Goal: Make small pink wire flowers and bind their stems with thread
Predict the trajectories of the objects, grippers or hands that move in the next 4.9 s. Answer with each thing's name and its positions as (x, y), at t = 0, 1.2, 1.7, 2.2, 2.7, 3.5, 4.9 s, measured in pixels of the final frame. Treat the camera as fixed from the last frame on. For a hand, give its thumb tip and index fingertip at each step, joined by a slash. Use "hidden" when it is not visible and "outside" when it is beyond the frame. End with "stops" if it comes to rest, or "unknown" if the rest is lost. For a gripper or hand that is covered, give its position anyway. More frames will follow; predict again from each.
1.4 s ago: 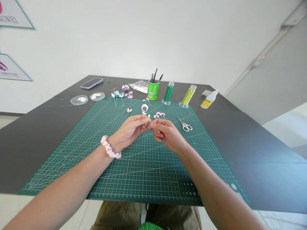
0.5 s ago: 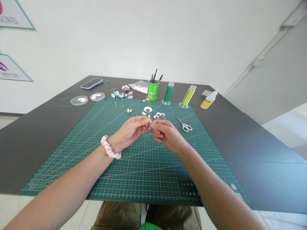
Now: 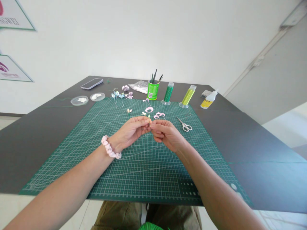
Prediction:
left hand: (153, 121)/(151, 125) (154, 122)/(149, 125) (153, 122)/(147, 128) (153, 122)/(145, 127) (153, 123)/(146, 128) (154, 124)/(148, 128) (154, 124)/(149, 129)
right hand: (149, 126)/(152, 130) (146, 124)/(151, 129) (146, 125)/(150, 130) (149, 124)/(151, 128) (151, 123)/(154, 127) (152, 122)/(160, 128) (153, 118)/(159, 127)

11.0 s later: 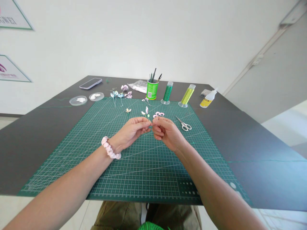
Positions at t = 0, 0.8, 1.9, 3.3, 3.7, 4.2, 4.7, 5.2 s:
right hand: (152, 122)/(157, 126) (153, 122)/(157, 126) (151, 123)/(154, 126) (147, 125)/(151, 129) (152, 123)/(154, 125) (153, 125)/(154, 123) (153, 126)/(153, 123) (149, 125)/(151, 130)

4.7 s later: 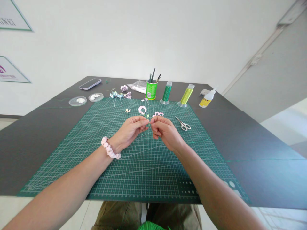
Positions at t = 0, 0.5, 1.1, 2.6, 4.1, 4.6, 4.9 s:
right hand: (152, 126)/(152, 123) (148, 125)/(150, 130) (148, 126)/(150, 131) stops

